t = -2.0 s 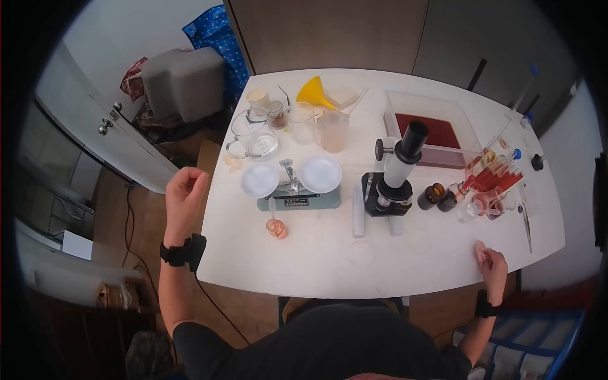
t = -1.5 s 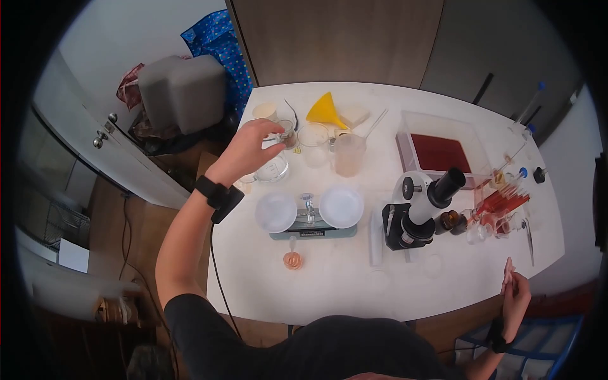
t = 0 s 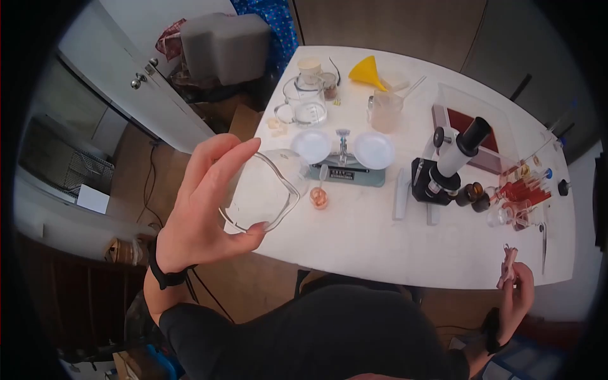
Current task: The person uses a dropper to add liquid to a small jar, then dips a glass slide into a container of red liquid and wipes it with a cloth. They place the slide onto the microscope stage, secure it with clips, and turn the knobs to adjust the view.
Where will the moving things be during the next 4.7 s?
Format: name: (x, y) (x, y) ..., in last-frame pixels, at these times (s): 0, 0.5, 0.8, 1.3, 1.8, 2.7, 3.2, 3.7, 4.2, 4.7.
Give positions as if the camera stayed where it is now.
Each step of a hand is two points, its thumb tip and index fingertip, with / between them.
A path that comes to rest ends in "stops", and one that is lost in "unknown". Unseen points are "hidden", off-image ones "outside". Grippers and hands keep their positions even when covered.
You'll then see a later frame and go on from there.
clear glass beaker: (263, 190) (339, 251) (347, 238) stops
pink cloth: (508, 266) (477, 282) (460, 277) (458, 265) (486, 288) (349, 237) stops
glass measuring jug with handle: (306, 103) (306, 103) (306, 103) (306, 103) (307, 101) (246, 191) (302, 231) (320, 235) (327, 230) (320, 229)
left hand: (249, 220)/(260, 143) (329, 269)/(349, 224) (341, 259)/(357, 211) (274, 122)/(271, 109) (285, 101)/(286, 107) (193, 194)/(196, 198) (256, 238)/(248, 232) (288, 251)/(284, 234) (295, 246)/(291, 230) (279, 235)/(274, 224)
right hand: (509, 283)/(512, 270) (482, 299)/(484, 286) (467, 293)/(468, 279) (467, 278)/(469, 264) (489, 299)/(494, 289) (374, 250)/(376, 236) (413, 270)/(418, 262) unknown

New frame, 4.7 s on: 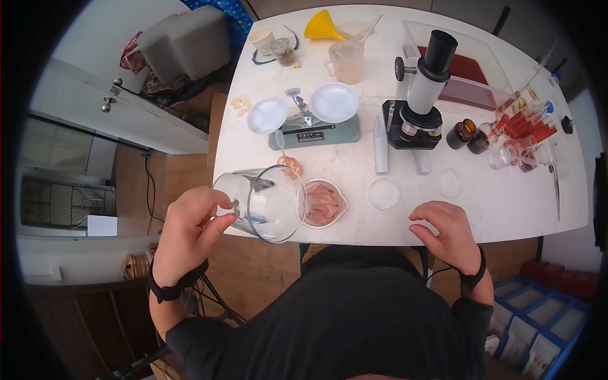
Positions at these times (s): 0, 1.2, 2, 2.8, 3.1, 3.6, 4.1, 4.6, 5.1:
clear glass beaker: (321, 203) (321, 203) (321, 203) (339, 209) (350, 216) (335, 214) stops
pink cloth: (321, 203) (321, 203) (321, 203) (330, 212) (336, 221) (332, 213) (319, 224) (335, 215) (324, 223)
glass measuring jug with handle: (261, 202) (248, 69) (273, 69) stops
left hand: (231, 217)/(223, 207) (218, 74)/(217, 79) (227, 85)/(232, 82) (345, 230)/(331, 185) (350, 233)/(343, 195) (344, 232)/(339, 194) (342, 231)/(335, 191) stops
right hand: (413, 228)/(418, 219) (438, 235)/(444, 227) (413, 229)/(414, 216) (373, 244)/(349, 224) (387, 247)/(361, 230) (366, 235)/(357, 232) (364, 259)/(350, 235) (372, 254)/(356, 230) (359, 254)/(342, 231)

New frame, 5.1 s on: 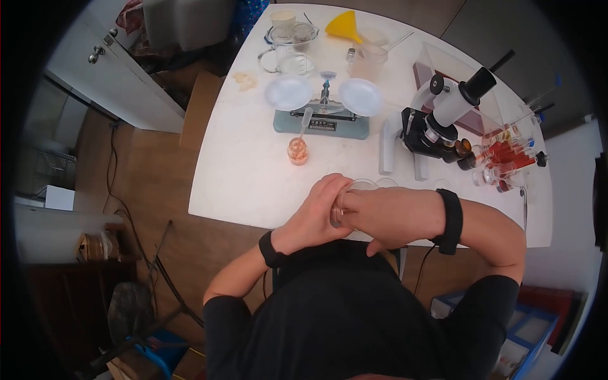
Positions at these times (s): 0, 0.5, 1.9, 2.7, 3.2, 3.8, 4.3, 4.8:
clear glass beaker: (347, 202) (346, 205) (446, 249) (483, 248) (481, 242) (485, 238) stops
pink cloth: (338, 213) (342, 208) (438, 252) (485, 248) (475, 243) (485, 237) (477, 242) (491, 240)
left hand: (350, 224)/(351, 181) (351, 225)/(353, 181) (436, 272)/(455, 232) (471, 267)/(487, 232) (471, 264)/(486, 226) (473, 259)/(485, 221) (472, 258)/(491, 223) (470, 258)/(486, 218)
right hand: (373, 247)/(356, 223) (368, 220)/(354, 217) (453, 262)/(449, 257) (492, 262)/(488, 260) (481, 254)/(479, 252) (503, 255)/(497, 249) (486, 254)/(482, 252) (510, 258)/(503, 252)

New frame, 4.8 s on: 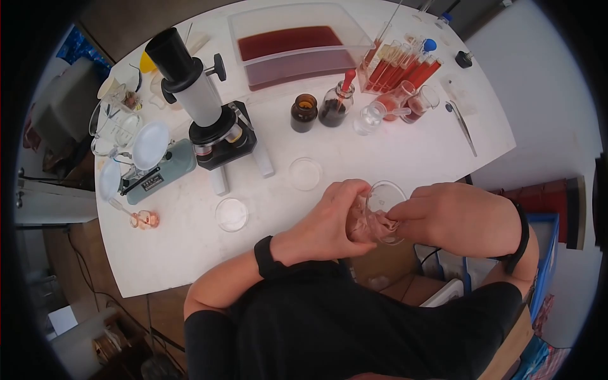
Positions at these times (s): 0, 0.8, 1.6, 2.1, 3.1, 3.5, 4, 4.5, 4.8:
clear glass beaker: (376, 213) (369, 216) (367, 225) (367, 214) (372, 224) (370, 234) (373, 220) (366, 224) (370, 217)
pink cloth: (372, 224) (361, 224) (360, 232) (356, 225) (357, 236) (363, 240) (356, 229) (359, 231) (359, 218)
left hand: (367, 246)/(369, 186) (370, 246)/(377, 187) (369, 254)/(375, 198) (366, 245)/(367, 188) (368, 253)/(371, 198) (371, 261)/(378, 208) (367, 250)/(370, 192) (369, 255)/(372, 198) (363, 247)/(365, 192)
right hand: (424, 235)/(407, 230) (390, 236)/(382, 234) (381, 239)/(380, 239) (393, 235)/(378, 231) (393, 245)/(378, 240) (384, 249)/(373, 251) (403, 235)/(385, 231) (381, 238)/(376, 236) (403, 229)/(382, 226)

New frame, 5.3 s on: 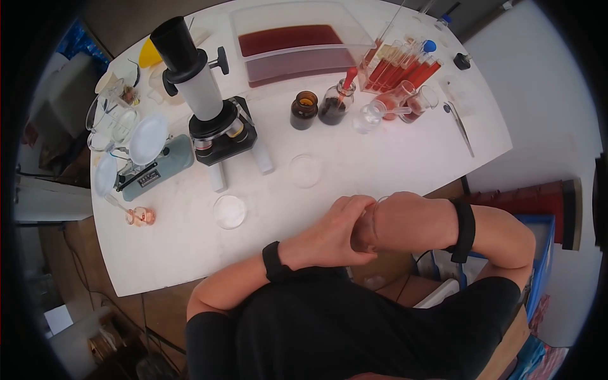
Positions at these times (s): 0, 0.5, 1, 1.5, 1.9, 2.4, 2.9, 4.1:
clear glass beaker: (367, 227) (367, 219) (367, 218) (367, 225) (372, 225) (372, 226) (384, 210) (387, 184)
pink cloth: (362, 233) (379, 231) (371, 224) (361, 229) (368, 228) (364, 232) (367, 216) (379, 189)
left hand: (367, 254)/(374, 201) (363, 246)/(367, 194) (365, 247)/(367, 191) (366, 249)/(375, 199) (365, 250)/(370, 196) (371, 251)/(379, 198) (375, 242)/(379, 185) (383, 215)/(381, 159)
right hand: (386, 238)/(379, 236) (391, 238)/(382, 231) (390, 233)/(371, 225) (386, 240)/(369, 238) (390, 236)/(378, 231) (388, 237)/(379, 236) (410, 228)/(388, 226) (410, 196)/(402, 193)

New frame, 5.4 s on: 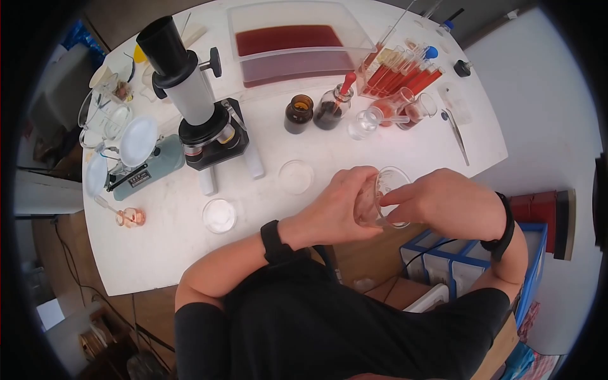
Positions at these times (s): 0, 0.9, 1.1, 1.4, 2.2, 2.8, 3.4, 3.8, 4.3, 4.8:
clear glass beaker: (383, 198) (382, 197) (382, 210) (378, 210) (378, 207) (380, 214) (384, 215) (385, 216) (387, 206) (386, 204)
pink cloth: (368, 202) (367, 203) (374, 214) (373, 215) (393, 214) (391, 225) (404, 225) (409, 218) (426, 203) (413, 193)
left hand: (375, 231)/(375, 172) (375, 231)/(376, 172) (378, 235)/(388, 181) (376, 242)/(382, 188) (370, 239)/(371, 180) (376, 242)/(380, 187) (380, 246)/(383, 189) (380, 248)/(382, 192) (380, 239)/(381, 179) (377, 234)/(378, 176)
right hand: (413, 214)/(397, 211) (417, 214)/(394, 214) (400, 222)/(391, 219) (394, 228)/(388, 220) (393, 226)/(381, 210) (394, 229)/(376, 216) (397, 223)/(395, 219) (394, 218)/(395, 216) (399, 202)/(408, 202) (427, 157)/(413, 176)

